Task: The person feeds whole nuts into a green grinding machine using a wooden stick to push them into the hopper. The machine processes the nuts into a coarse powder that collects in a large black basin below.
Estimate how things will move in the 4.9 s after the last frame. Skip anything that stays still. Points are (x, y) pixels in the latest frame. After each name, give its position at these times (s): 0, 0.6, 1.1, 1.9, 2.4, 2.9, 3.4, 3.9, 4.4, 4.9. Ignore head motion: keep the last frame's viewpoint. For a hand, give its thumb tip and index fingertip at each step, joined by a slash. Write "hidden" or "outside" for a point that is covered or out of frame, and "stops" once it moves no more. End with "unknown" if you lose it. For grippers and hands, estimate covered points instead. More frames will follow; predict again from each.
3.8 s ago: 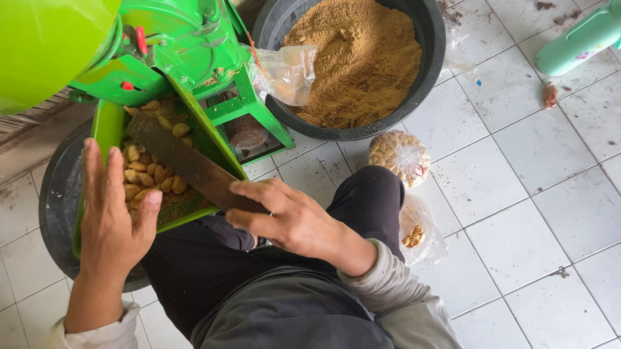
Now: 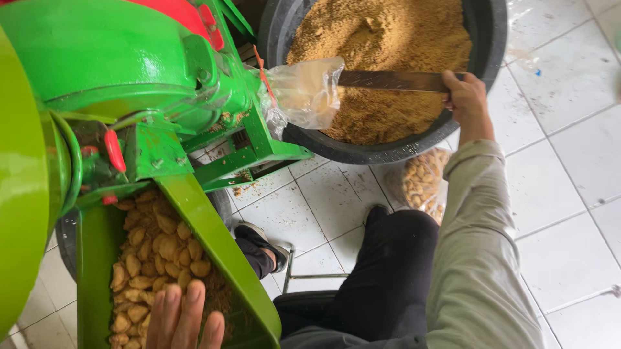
flat wooden stick: (393, 81) (360, 134) (365, 95) (416, 71) (413, 154) (421, 159) outside outside outside outside
pile of whole nuts: (155, 262) (155, 262) (155, 262) (155, 262) (155, 262) (155, 262) (163, 260) (109, 320) (114, 312) (97, 340)
left hand: (227, 342)/(212, 307) (215, 331)/(208, 300) unknown
right hand: (434, 57)/(437, 66) (374, 134)/(380, 129) (376, 94)/(384, 97) (416, 100)/(427, 105) (413, 156)/(426, 156) (475, 214)/(469, 188) outside outside outside outside

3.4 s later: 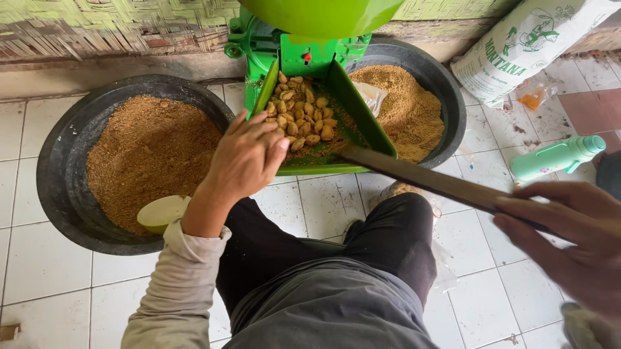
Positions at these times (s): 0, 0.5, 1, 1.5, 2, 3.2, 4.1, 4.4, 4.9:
flat wooden stick: (446, 186) (358, 128) (363, 135) (361, 137) (346, 117) (353, 125) (339, 109) (369, 129) (378, 146)
left hand: (283, 140)/(276, 142) (313, 130)/(301, 125) (308, 133)/(297, 124) (306, 133)/(298, 124) (301, 134)/(295, 129) (300, 135)/(299, 121) (295, 137)/(295, 127) stops
right hand: (499, 223)/(500, 209) (375, 162)/(379, 149) (380, 170)/(386, 154) (379, 169)/(383, 154) (363, 157)/(365, 143) (370, 162)/(370, 143) (353, 144)/(352, 126) (405, 169)/(401, 148) (418, 189)/(411, 166)

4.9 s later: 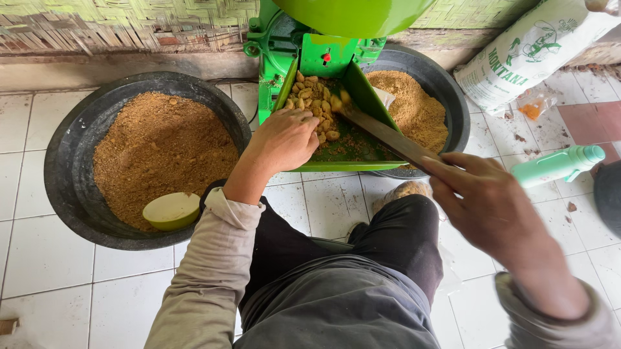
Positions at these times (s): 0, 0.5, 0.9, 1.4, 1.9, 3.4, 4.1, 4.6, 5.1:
flat wooden stick: (398, 143) (377, 123) (372, 118) (355, 109) (357, 109) (383, 116) (377, 112) (382, 110) (388, 119)
pile of whole nuts: (314, 103) (314, 101) (313, 101) (311, 102) (312, 103) (304, 134) stops
left hand: (313, 134)/(309, 128) (312, 134)/(309, 128) (311, 134)/(309, 127) (310, 135)/(307, 129) (309, 134)/(308, 127) (307, 112)/(311, 114) (307, 99)/(313, 99) (304, 103)/(303, 107) (308, 103)/(308, 104)
right hand: (437, 186)/(430, 163) (400, 163)/(396, 144) (394, 160)/(392, 139) (367, 147)/(366, 128) (368, 142)/(364, 125) (404, 155)/(399, 135) (396, 151)/(395, 134) (397, 145)/(394, 129) (409, 166)/(409, 148)

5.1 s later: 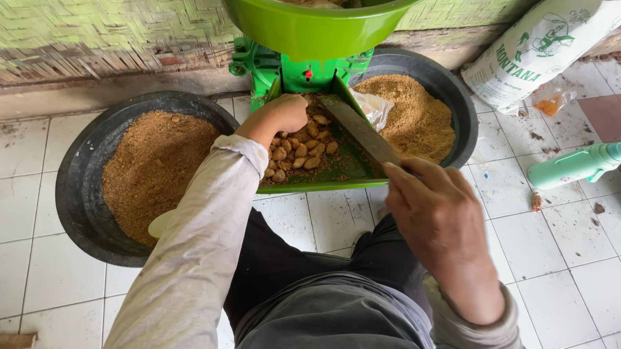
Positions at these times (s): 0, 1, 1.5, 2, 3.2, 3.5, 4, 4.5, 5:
flat wooden stick: (367, 138) (342, 134) (323, 128) (336, 133) (360, 141) (340, 125) (336, 120) (367, 145) (378, 150)
pile of whole nuts: (299, 147) (298, 156) (302, 157) (309, 148) (320, 142) (316, 140) (315, 138) (311, 144) (310, 143)
left hand: (297, 118)/(299, 119) (304, 133)/(293, 139) (303, 143)/(298, 136) stops
right hand: (391, 186)/(390, 167) (367, 181)/(364, 161) (338, 173)/(335, 155) (359, 181)/(357, 162) (389, 187)/(385, 165) (356, 165)/(353, 147) (350, 155)/(346, 138) (398, 184)/(393, 161) (414, 189)/(411, 168)

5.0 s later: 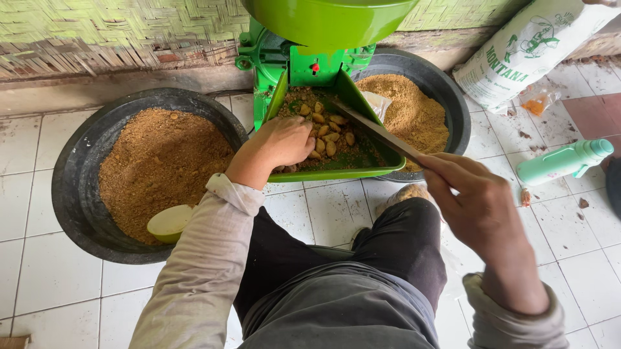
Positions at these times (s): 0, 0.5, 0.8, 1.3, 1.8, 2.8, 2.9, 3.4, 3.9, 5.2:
flat wooden stick: (388, 138) (447, 168) (450, 155) (451, 170) (422, 144) (276, 24) (272, 34) (268, 38) (273, 46) (294, 57)
pile of whole nuts: (324, 130) (309, 131) (313, 127) (308, 121) (308, 121) (309, 106) (311, 96) (311, 81) (309, 80) (320, 96)
left hand: (309, 139)/(302, 133) (279, 157)/(271, 162) (295, 162)/(289, 164) (324, 165)/(270, 187) (360, 148)/(355, 110) (281, 68)/(284, 64) (281, 68)/(284, 69) (276, 72)/(283, 72) (282, 81)/(288, 87) (302, 106)/(301, 109)
right hand: (423, 173)/(420, 153) (530, 210)/(518, 188) (546, 204)/(535, 186) (551, 212)/(536, 200) (506, 176)/(499, 165) (303, 167)/(276, 171) (309, 146)/(285, 147) (313, 154)/(289, 130) (331, 153)/(333, 155) (321, 107)/(330, 108)

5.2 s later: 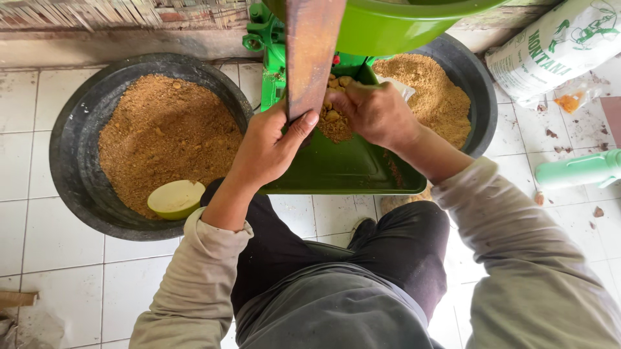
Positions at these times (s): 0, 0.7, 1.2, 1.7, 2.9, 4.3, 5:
flat wooden stick: (310, 53) (444, 106) (444, 166) (422, 174) (393, 153) (384, 137) (380, 141)
pile of whole nuts: (337, 99) (330, 103) (330, 103) (325, 108) (328, 111) (330, 114) (325, 114)
left hand: (315, 114)/(314, 113) (366, 130)/(354, 123) (318, 126)/(314, 95) (308, 140)/(311, 126) (308, 136)/(306, 129) stops
right hand: (336, 105)/(347, 107) (469, 110)/(526, 61) (502, 188)/(524, 190) (458, 197)/(484, 202) (411, 175)/(429, 180) (418, 177)/(436, 183) (400, 175)/(416, 175)

